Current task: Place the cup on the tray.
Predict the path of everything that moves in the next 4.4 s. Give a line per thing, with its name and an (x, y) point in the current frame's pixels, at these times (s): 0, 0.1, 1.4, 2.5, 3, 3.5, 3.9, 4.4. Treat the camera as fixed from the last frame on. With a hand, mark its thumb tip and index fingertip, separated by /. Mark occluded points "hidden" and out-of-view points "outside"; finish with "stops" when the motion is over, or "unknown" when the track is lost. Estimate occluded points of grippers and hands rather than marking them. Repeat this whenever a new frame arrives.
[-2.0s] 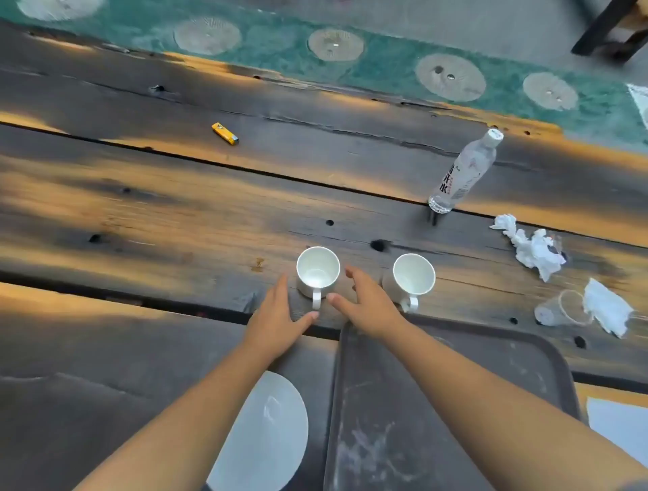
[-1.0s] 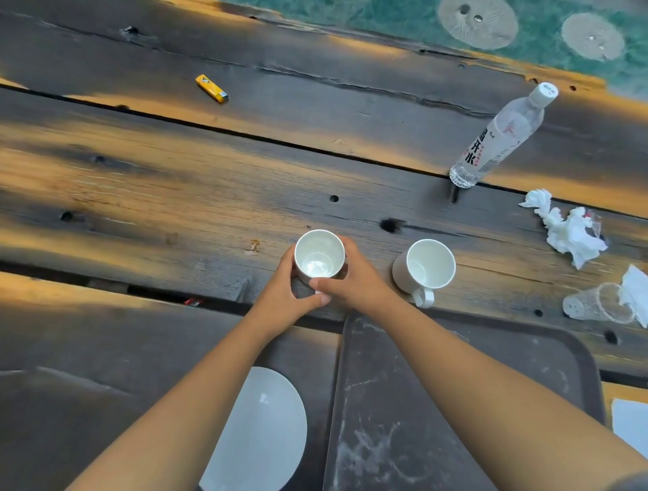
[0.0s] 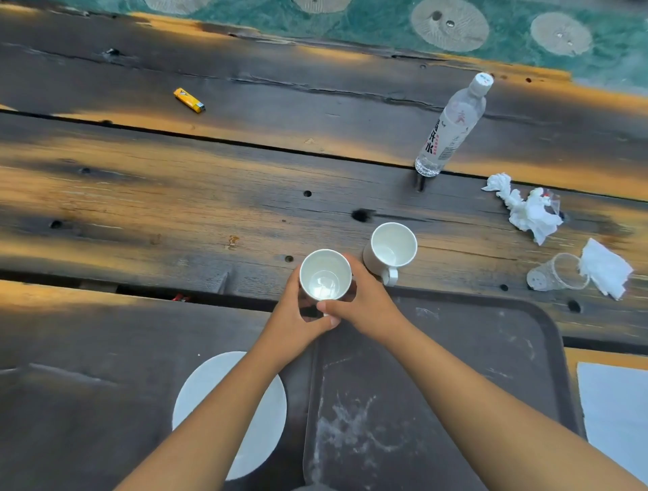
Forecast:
white mug: (325, 276) (330, 281) (392, 323) (390, 306) stops
left hand: (341, 317)/(315, 263) (345, 323)/(320, 269) (404, 368)/(383, 306) (403, 348)/(381, 288) (404, 349)/(381, 285) (393, 337)/(350, 284) (364, 272)/(357, 254) (400, 271)/(389, 229)
right hand: (320, 306)/(327, 260) (325, 311)/(331, 264) (383, 352)/(395, 303) (381, 334)/(391, 287) (381, 335)/(388, 287) (396, 314)/(414, 276) (406, 265)/(420, 237) (392, 263)/(398, 227)

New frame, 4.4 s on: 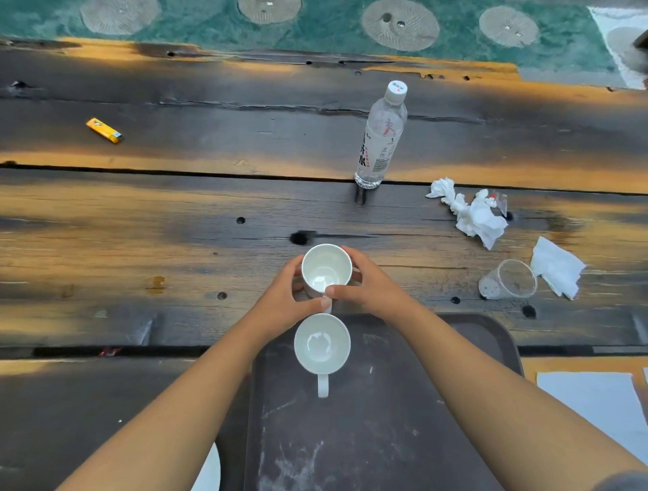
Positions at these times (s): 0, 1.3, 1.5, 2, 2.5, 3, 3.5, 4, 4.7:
white mug: (327, 270) (396, 280) (429, 313) (468, 366) (450, 355) (445, 349) (442, 339) stops
left hand: (334, 302)/(318, 256) (412, 332)/(391, 264) (446, 374)/(414, 296) (496, 437)/(460, 349) (467, 411)/(444, 341) (465, 402)/(437, 334) (461, 390)/(434, 324) (462, 391)/(433, 324) (446, 436)/(399, 362)
right hand: (324, 293)/(329, 253) (397, 318)/(403, 261) (431, 355)/(434, 294) (470, 407)/(473, 344) (453, 390)/(454, 332) (447, 382)/(448, 327) (444, 372)/(445, 320) (445, 372)/(445, 319) (468, 400)/(468, 357)

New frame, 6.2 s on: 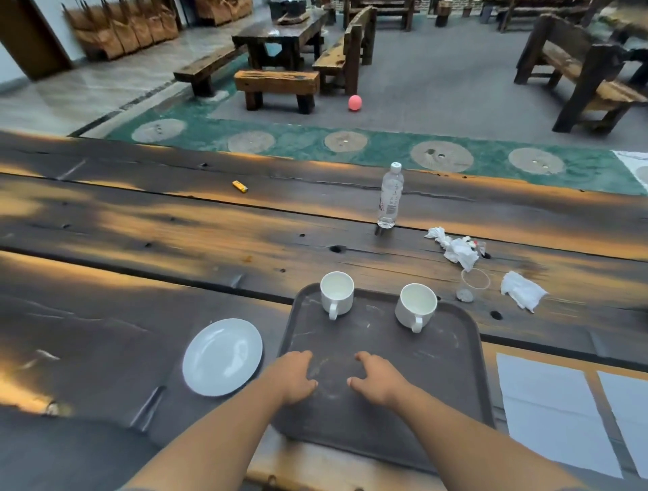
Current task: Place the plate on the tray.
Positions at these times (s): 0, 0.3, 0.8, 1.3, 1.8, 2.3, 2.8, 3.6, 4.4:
white plate: (223, 356) (223, 356) (224, 358) (227, 360) (228, 361) (227, 359) (229, 358) (307, 377) (320, 379)
left hand: (316, 378)/(308, 358) (252, 365)/(248, 347) (183, 361)/(182, 357) (188, 359)/(188, 351) (191, 357)/(182, 361) (191, 352)/(179, 362) (192, 352)/(182, 367) (273, 359)/(263, 371) (288, 364)/(276, 370)
right hand: (348, 378)/(358, 356) (294, 365)/(304, 343) (251, 351)/(258, 337) (257, 350)/(263, 337) (263, 350)/(263, 345) (261, 349)/(266, 351) (265, 346)/(266, 351) (350, 382)/(351, 387) (361, 386)/(366, 390)

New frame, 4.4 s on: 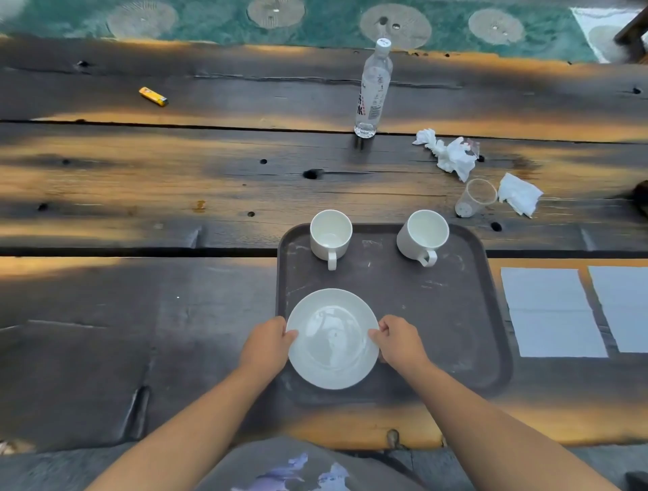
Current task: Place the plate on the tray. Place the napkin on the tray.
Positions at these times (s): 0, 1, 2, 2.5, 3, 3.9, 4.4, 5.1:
left hand: (292, 330)/(281, 341) (290, 325)/(284, 328) (291, 324)/(282, 329) (292, 324)/(282, 328) (291, 323)/(280, 328) (329, 307)/(317, 314) (468, 315)/(456, 308) (536, 314)/(527, 306)
right hand: (376, 333)/(385, 339) (374, 333)/(381, 337) (374, 326)/(383, 331) (375, 326)/(382, 332) (373, 326)/(382, 334) (392, 318)/(401, 326) (505, 313)/(506, 308) (575, 325)/(579, 317)

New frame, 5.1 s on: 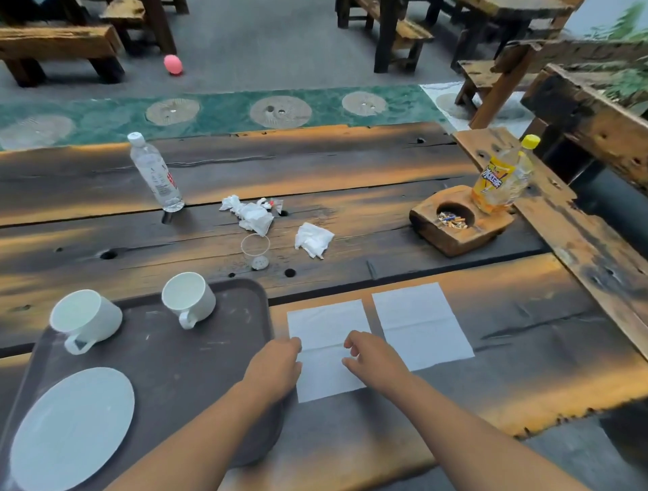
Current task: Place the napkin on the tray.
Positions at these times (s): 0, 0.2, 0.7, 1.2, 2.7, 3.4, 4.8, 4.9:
white paper napkin: (329, 349) (329, 349) (333, 349) (334, 351) (217, 343) (160, 370) (191, 395) (195, 396)
left hand: (295, 354)/(297, 347) (299, 353)/(300, 347) (303, 347)/(307, 336) (304, 345)/(308, 337) (173, 340)/(168, 347) (111, 356)/(112, 359) (145, 398)/(127, 403) (147, 399)/(126, 404)
right hand: (340, 357)/(344, 348) (346, 351)/(348, 339) (356, 338)/(351, 327) (357, 335)/(352, 328) (253, 313)/(256, 321) (199, 344)/(203, 348) (234, 371)/(235, 373) (236, 370)/(238, 373)

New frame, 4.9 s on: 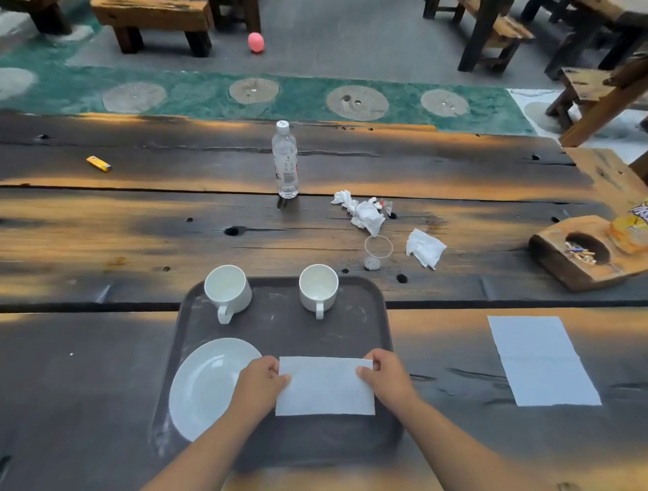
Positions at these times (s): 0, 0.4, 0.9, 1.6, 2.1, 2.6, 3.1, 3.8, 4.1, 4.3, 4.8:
white paper napkin: (325, 386) (327, 386) (326, 387) (327, 387) (326, 387) (336, 376) stops
white paper napkin: (542, 359) (542, 359) (542, 359) (542, 359) (542, 359) (542, 359) (542, 359) (532, 360) (529, 362) (530, 364) (532, 376)
left hand: (284, 380)/(272, 382) (281, 382)/(274, 383) (281, 379)/(276, 383) (282, 376)/(278, 382) (284, 380)/(277, 373) (324, 372)/(321, 372) (451, 371)/(452, 371) (517, 352)/(514, 345) (519, 359)/(515, 346) (516, 359)/(514, 352) (507, 363)/(511, 366)
right hand: (360, 369)/(365, 372) (365, 367)/(367, 372) (361, 365)/(364, 369) (361, 366)/(364, 368) (362, 369)/(367, 362) (393, 373)/(392, 370) (529, 400)/(530, 394) (570, 363)/(558, 351) (563, 363)/(555, 348) (562, 363)/(557, 352) (570, 377)/(575, 377)

